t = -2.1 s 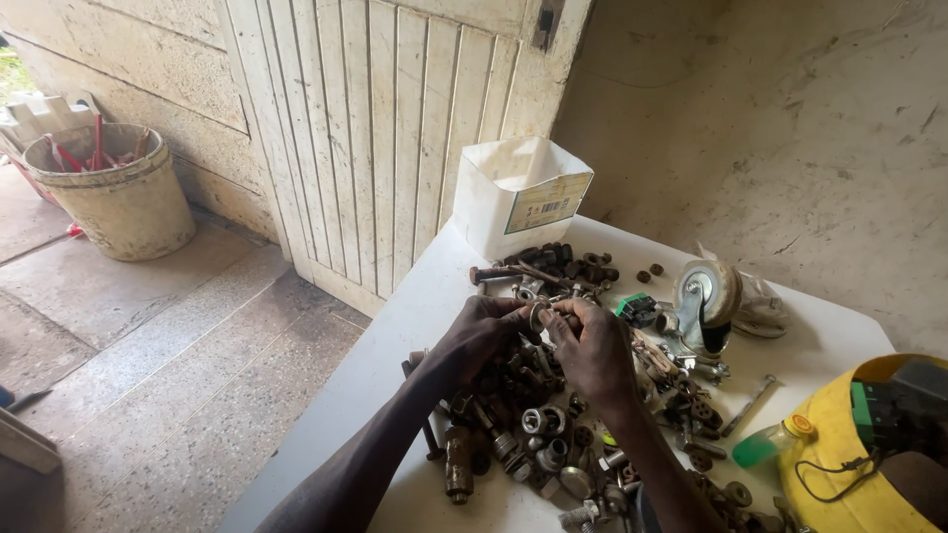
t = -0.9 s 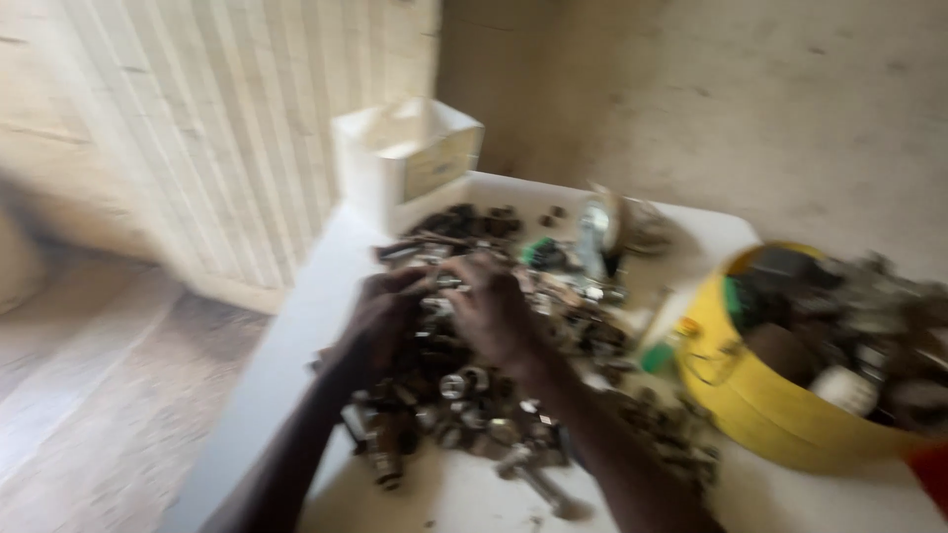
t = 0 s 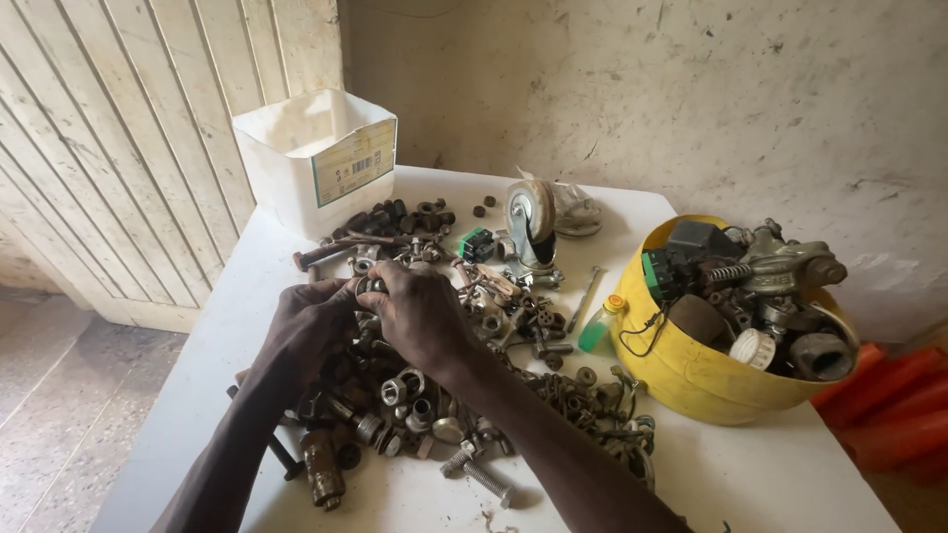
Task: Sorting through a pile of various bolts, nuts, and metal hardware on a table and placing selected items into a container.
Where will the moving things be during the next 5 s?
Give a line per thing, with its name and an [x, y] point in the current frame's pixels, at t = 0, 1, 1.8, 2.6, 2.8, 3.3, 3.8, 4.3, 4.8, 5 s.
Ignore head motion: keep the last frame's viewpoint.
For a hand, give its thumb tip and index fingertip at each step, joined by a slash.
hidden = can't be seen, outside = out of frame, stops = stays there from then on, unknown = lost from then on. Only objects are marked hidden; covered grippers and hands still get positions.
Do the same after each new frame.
short bolt with wide washer: [366, 287] [308, 122] hidden hidden hidden hidden hidden hidden hidden hidden
left hand: [359, 284]/[369, 293] [341, 270]/[349, 280] [318, 258]/[347, 275] [275, 291]/[271, 303] [317, 304]/[313, 301] [346, 323]/[331, 331] [357, 322]/[348, 326] [261, 296]/[263, 305] [271, 302]/[268, 315] [280, 315]/[275, 328]
right hand: [361, 299]/[366, 279] [303, 121]/[311, 112] [361, 275]/[368, 278] [380, 373]/[405, 388] [381, 372]/[407, 387] [385, 374]/[408, 381] [380, 376]/[410, 386] [384, 373]/[403, 385] [408, 340]/[405, 336] [379, 316]/[377, 292]

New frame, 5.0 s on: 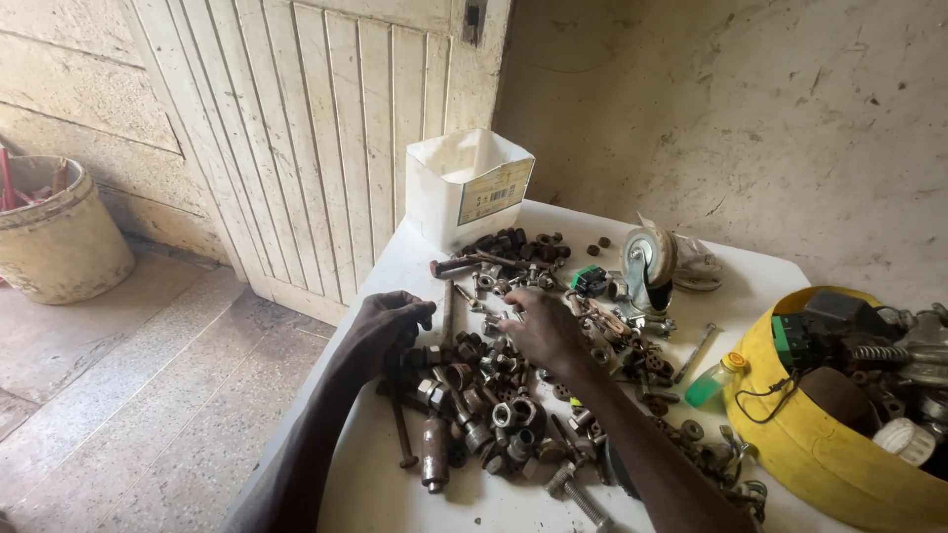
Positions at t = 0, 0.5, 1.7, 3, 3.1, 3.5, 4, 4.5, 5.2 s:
small dark fastener: hidden hidden [475, 302] [478, 168] [464, 173] hidden hidden hidden hidden
slim silver bolt with washers: hidden hidden hidden hidden hidden hidden hidden [486, 306] [506, 321]
left hand: [430, 309]/[423, 320] [426, 301]/[424, 314] [425, 302]/[424, 312] [426, 296]/[425, 307] [427, 299]/[426, 307] [430, 298]/[428, 309] [432, 299]/[430, 311] [429, 302]/[429, 311] [423, 297]/[425, 299]
right hand: [503, 328]/[504, 307] [497, 335]/[503, 332] [482, 303]/[482, 303] [473, 149]/[476, 162] [458, 150]/[461, 161] [471, 150]/[465, 146] [480, 153]/[476, 145] [496, 301]/[490, 290] [521, 275]/[510, 296]

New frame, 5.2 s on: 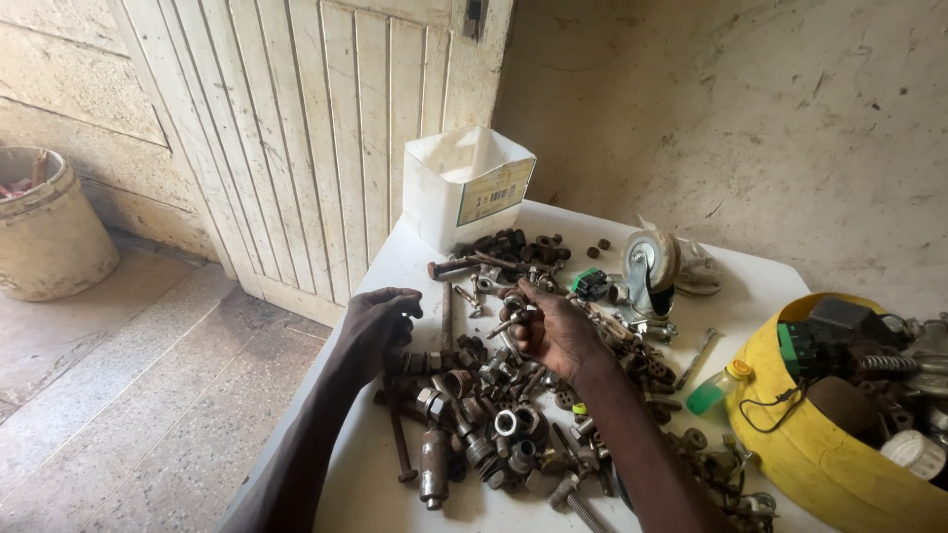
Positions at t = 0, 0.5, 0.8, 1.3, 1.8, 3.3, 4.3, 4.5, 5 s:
slim silver bolt with washers: [505, 324] [489, 320] [475, 302] [476, 304] [471, 302] [474, 306] [481, 306] [512, 261] [464, 159]
left hand: [420, 299]/[421, 301] [505, 323]/[507, 306] [475, 296]/[482, 311] [462, 302]/[454, 320] [461, 292]/[465, 313] [479, 288]/[475, 329] [477, 291]/[482, 326] [479, 288]/[488, 318] [479, 320]/[488, 302]
right hand: [521, 277]/[509, 299] [493, 288]/[494, 332] [507, 289]/[507, 297] [505, 280]/[503, 277] [491, 291]/[492, 293] [473, 305]/[481, 302] [493, 306]/[493, 300] [530, 262]/[524, 261] [451, 171]/[459, 167]

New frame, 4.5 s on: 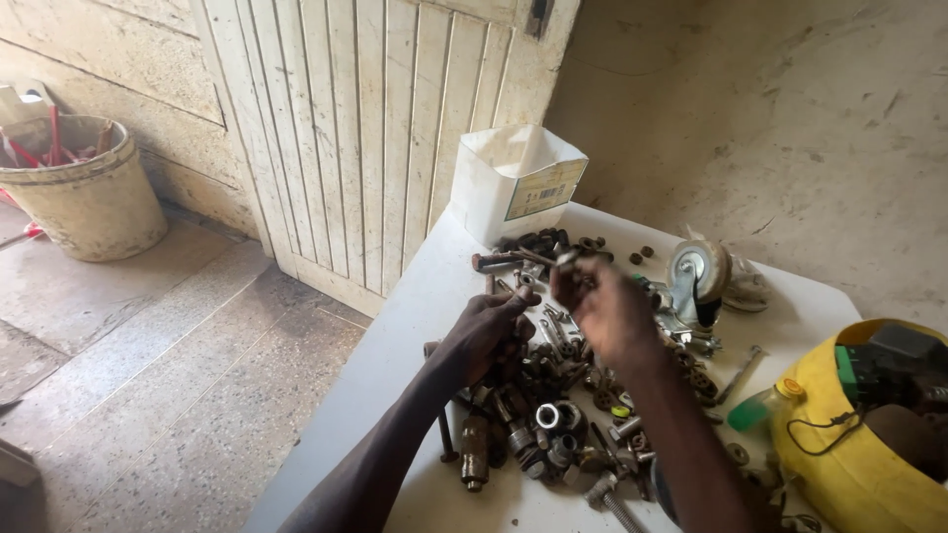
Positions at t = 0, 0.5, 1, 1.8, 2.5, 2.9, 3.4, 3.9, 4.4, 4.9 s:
slim silver bolt with washers: [564, 261] [518, 156] hidden hidden hidden hidden hidden hidden hidden hidden
chunky rusty metal fitting: hidden hidden hidden [591, 315] [593, 262] [516, 137] hidden hidden hidden hidden
left hand: [532, 284]/[537, 314] [527, 316]/[535, 299] [531, 318]/[543, 306] [543, 298]/[543, 281] [536, 373]/[536, 370] [565, 373]/[553, 354] [554, 370]/[565, 328] [557, 357]/[572, 291] [576, 339]/[558, 352] [559, 321]/[569, 327]
right hand: [584, 262]/[576, 261] [504, 166]/[512, 163] [557, 228]/[548, 242] [611, 298]/[581, 303] [599, 246]/[592, 248] [517, 143]/[508, 136] [523, 181]/[526, 201] [556, 339]/[555, 333] [592, 317]/[581, 329] [566, 330]/[566, 320]

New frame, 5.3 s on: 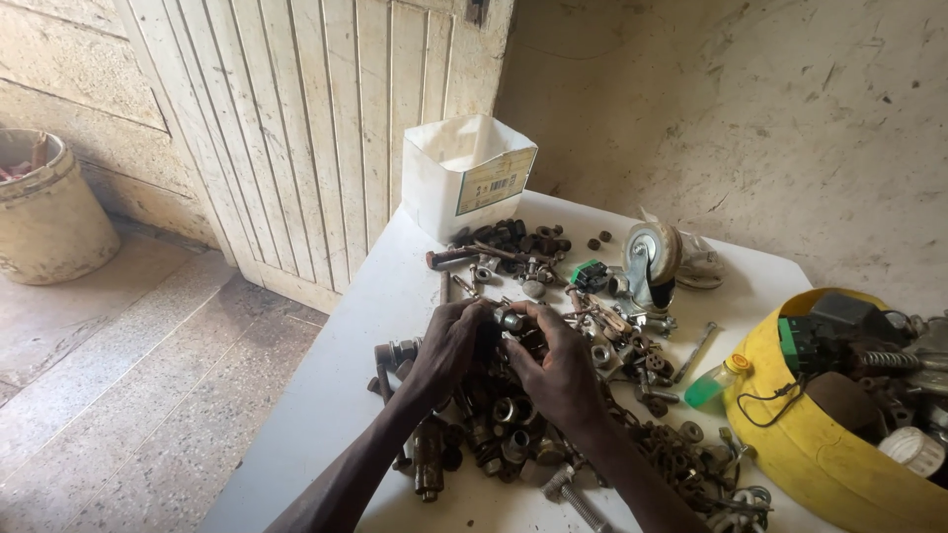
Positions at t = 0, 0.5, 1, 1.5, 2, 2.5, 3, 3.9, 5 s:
left hand: [494, 308]/[508, 329] [496, 314]/[507, 339] [496, 314]/[505, 339] [510, 306]/[518, 324] [507, 303]/[514, 319] [513, 303]/[519, 321] [508, 302]/[517, 322] [503, 299]/[496, 336] [500, 299]/[498, 333]
right hand: [508, 340]/[515, 304] [499, 332]/[511, 320] [499, 335]/[519, 325] [511, 329]/[518, 318] [520, 324]/[519, 320] [512, 332]/[516, 325] [508, 335]/[516, 316] [507, 335]/[518, 313] [499, 339]/[529, 309]

